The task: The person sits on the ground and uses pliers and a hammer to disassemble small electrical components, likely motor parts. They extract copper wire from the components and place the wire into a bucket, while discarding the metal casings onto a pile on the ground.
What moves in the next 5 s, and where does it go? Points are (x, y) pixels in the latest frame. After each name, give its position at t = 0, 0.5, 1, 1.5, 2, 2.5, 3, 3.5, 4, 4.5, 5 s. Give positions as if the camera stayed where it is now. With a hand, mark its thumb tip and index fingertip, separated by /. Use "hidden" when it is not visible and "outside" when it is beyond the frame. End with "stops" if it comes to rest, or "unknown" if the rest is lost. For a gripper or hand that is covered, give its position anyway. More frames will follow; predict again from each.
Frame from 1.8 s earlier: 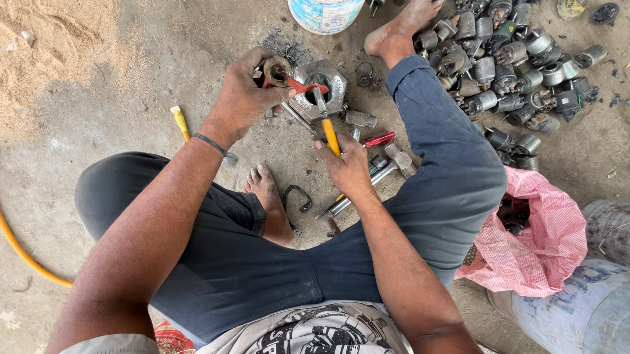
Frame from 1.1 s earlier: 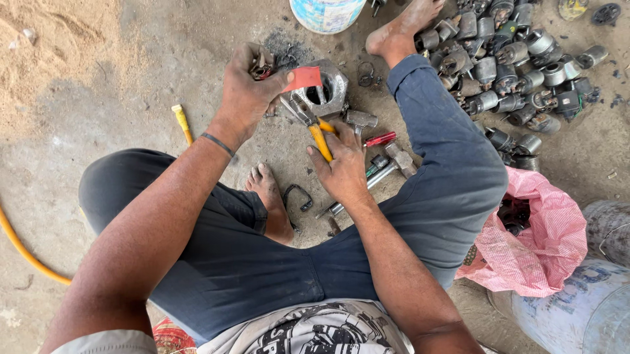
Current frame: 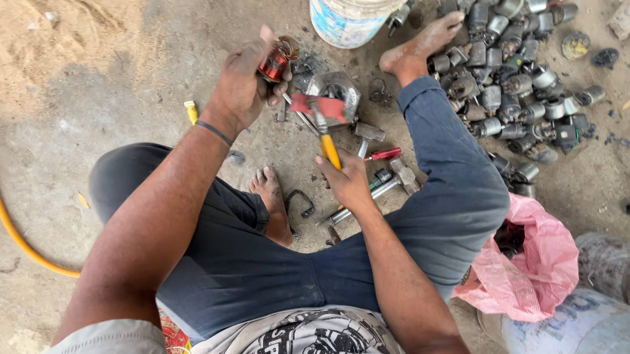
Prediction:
yellow-handled pliers: (326, 141) (340, 134) (344, 132) (337, 135) (337, 131) (341, 130) (329, 148) (356, 167) (409, 127) (483, 148) (345, 135)
small spool wound with copper wire: (277, 63) (298, 73) (308, 89) (312, 104) (311, 98) (324, 98) (312, 100) (313, 110) (282, 95) (286, 71) (310, 95)
red insulating tape strip: (319, 106) (328, 180) stops
left hand: (262, 37)/(276, 58) (313, 99)/(313, 52) (308, 96)/(310, 76) (313, 111)/(318, 90) (325, 115)/(319, 77) (329, 122)/(319, 68) (303, 64)/(311, 90) (326, 81)/(330, 107) (292, 82)/(294, 86) (295, 88)/(288, 90) (311, 79)/(311, 82)
right hand: (317, 158)/(320, 167) (331, 155)/(332, 151) (332, 150)/(337, 142) (327, 153)/(336, 155) (328, 151)/(339, 148) (331, 145)/(340, 144) (333, 165)/(321, 168) (356, 196)/(346, 205) (396, 139)/(387, 134) (465, 147)/(468, 136) (335, 154)/(348, 138)

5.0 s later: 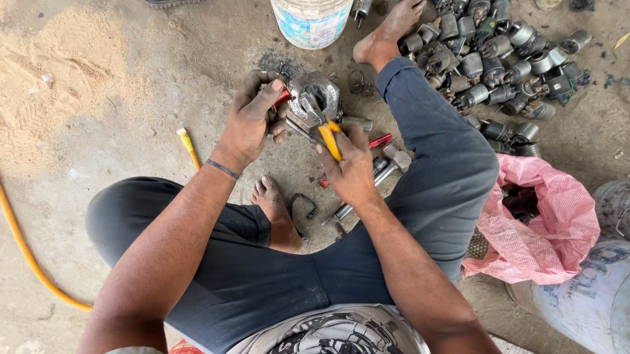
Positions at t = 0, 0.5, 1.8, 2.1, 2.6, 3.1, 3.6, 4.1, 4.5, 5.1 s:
yellow-handled pliers: (325, 129) (322, 131) (306, 188) (304, 150) (319, 129) (317, 134) (310, 165) (315, 146) (336, 130) (314, 138)
small spool wound with copper wire: (280, 96) (278, 95) (294, 138) (278, 101) (273, 94) (277, 94) (275, 123) (276, 105) (278, 103) (284, 103)
left hand: (276, 81)/(279, 85) (286, 93)/(276, 90) (292, 104)/(317, 117) (283, 74)/(290, 101) (276, 73)/(275, 91) (290, 74)/(278, 96) (283, 88)/(288, 131) (269, 72)/(277, 100) (283, 77)/(277, 100) (297, 90)/(284, 105)
right hand: (319, 149)/(328, 132) (320, 151)/(331, 138) (320, 208)/(289, 194) (301, 172)/(290, 173) (317, 149)/(325, 131) (313, 152)/(323, 136) (310, 185)/(306, 190) (310, 168)/(307, 166) (333, 155)/(332, 145) (303, 156)/(310, 158)

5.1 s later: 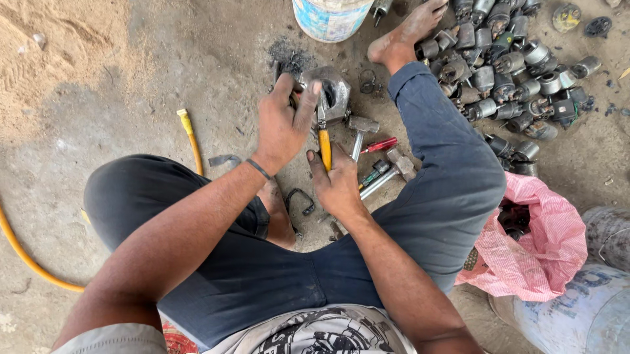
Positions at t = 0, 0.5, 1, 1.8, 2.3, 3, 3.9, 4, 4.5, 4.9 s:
yellow-handled pliers: (324, 137) (322, 156) (341, 157) (520, 155) (350, 129) (343, 130) (321, 143) (321, 143) (297, 125) (285, 133)
small spool wound with copper wire: (298, 98) (303, 113) (298, 110) (304, 109) (300, 102) (305, 84) (314, 83) (315, 83) (317, 91) (310, 109)
left hand: (315, 86)/(297, 100) (303, 86)/(313, 110) (293, 77)/(307, 106) (302, 86)/(314, 98) (298, 79)/(319, 84) (302, 84)/(311, 79) (314, 89)/(315, 77) (316, 88)/(316, 78) (300, 137)/(289, 127) (285, 136)/(280, 128)
right hand: (311, 154)/(318, 157) (334, 179)/(308, 171) (347, 188)/(337, 191) (517, 152)/(528, 132) (341, 161)/(333, 142) (337, 158)/(340, 154) (318, 154)/(310, 158) (319, 154)/(311, 159) (311, 159)/(318, 157) (343, 158)/(369, 154)

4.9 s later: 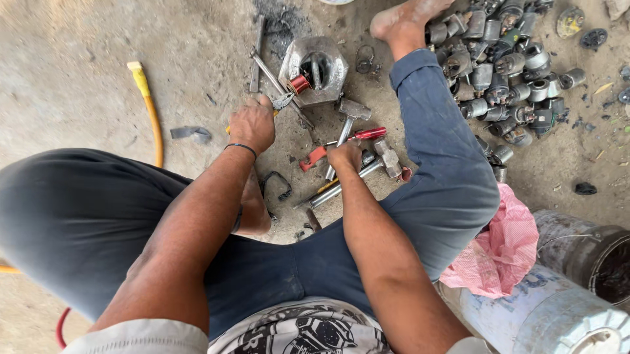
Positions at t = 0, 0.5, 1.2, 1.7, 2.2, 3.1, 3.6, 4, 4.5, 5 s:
yellow-handled pliers: (267, 109) (270, 110) (271, 111) (270, 100) (280, 113) (282, 120) (285, 115) (269, 111) (269, 106) (269, 115)
small spool wound with copper wire: (298, 85) (303, 82) (307, 83) (306, 74) (306, 82) (308, 80) (311, 79) (309, 75) (312, 78) (311, 70)
steel-handled hammer: (346, 129) (363, 114) (315, 121) (436, 113) (486, 140) (545, 209) (390, 92) (605, 104) (403, 82) (532, 112)
left hand: (267, 114)/(262, 102) (268, 106)/(267, 102) (270, 110)/(270, 105) (270, 105)/(269, 98) (282, 122)/(280, 117) (298, 129)/(291, 134) (293, 122)/(290, 126) (271, 119)/(272, 109) (271, 117)/(265, 100) (267, 112)/(264, 107)
right hand: (328, 144)/(355, 141) (344, 111)/(350, 123) (302, 123)/(311, 139) (371, 108)/(376, 117) (362, 80)/(371, 84) (432, 65)/(424, 77) (351, 89)/(354, 110) (513, 52)/(481, 51) (357, 87)/(362, 103) (449, 64)/(429, 81)

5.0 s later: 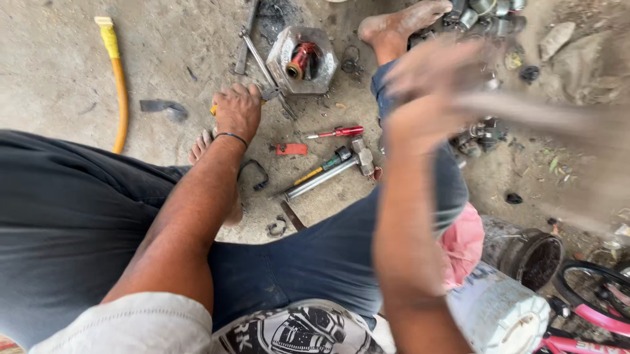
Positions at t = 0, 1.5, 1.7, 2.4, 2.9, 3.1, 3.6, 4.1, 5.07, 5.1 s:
yellow-handled pliers: (252, 99) (270, 97) (271, 96) (268, 98) (264, 100) (266, 100) (255, 97) (256, 97) (256, 85) (256, 84)
small spool wound with copper wire: (300, 60) (295, 55) (294, 55) (301, 68) (300, 62) (301, 64) (300, 72) (295, 72) (304, 41) (310, 42)
steel-handled hammer: (522, 111) (458, 117) (456, 116) (438, 109) (402, 89) (386, 80) (506, 76) (323, 102) (329, 171) (329, 171)
left hand: (251, 96)/(248, 90) (276, 116)/(275, 102) (276, 117)/(276, 100) (266, 111)/(256, 94) (265, 116)/(260, 109) (261, 109)/(256, 102) (251, 97)/(243, 91) (248, 96)/(244, 88) (260, 99)/(254, 86) (261, 98)/(255, 84)
right hand: (454, 63)/(431, 78) (391, 112)/(387, 124) (392, 111)/(385, 119) (377, 114)/(378, 126) (591, 85)/(589, 89) (322, 76)/(334, 86) (415, 48)/(420, 64) (291, 111)/(302, 123) (305, 110)/(321, 92) (308, 102)/(328, 82)

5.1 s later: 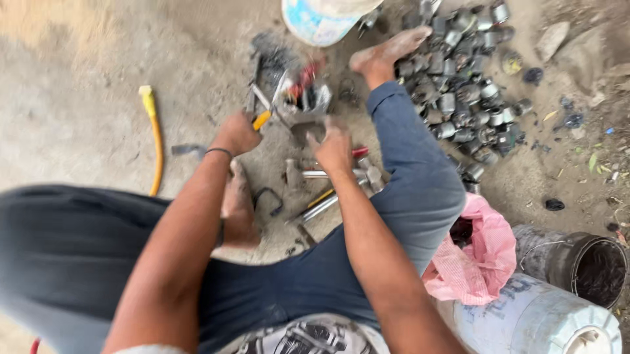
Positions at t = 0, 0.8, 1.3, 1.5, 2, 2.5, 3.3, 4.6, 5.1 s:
yellow-handled pliers: (261, 119) (231, 111) (121, 90) (155, 94) (204, 120) (107, 84) (196, 118) (124, 102) hidden
small spool wound with copper wire: (304, 80) (296, 124) (192, 88) (222, 102) (266, 133) (179, 75) (257, 131) (171, 105) hidden
bundle of copper wire: hidden (323, 131) (335, 122) (329, 128) (340, 169) stops
loose strand of copper wire: hidden hidden hidden hidden (292, 140) (368, 107) (353, 97) (360, 109) (348, 117)
left hand: (266, 130)/(260, 120) (203, 119)/(217, 104) (97, 113)/(100, 89) (122, 109)/(132, 90) (183, 139)/(188, 125) (96, 110)/(91, 83) (174, 137)/(178, 118) (151, 121)/(143, 97) unknown
right hand: (306, 128)/(322, 109) (315, 124)/(326, 132) (346, 117)/(345, 116) (322, 133)/(339, 113) (272, 148)/(285, 145) (374, 114)/(381, 113) (266, 140)/(281, 150) (368, 112)/(362, 114) (329, 136)/(341, 118)

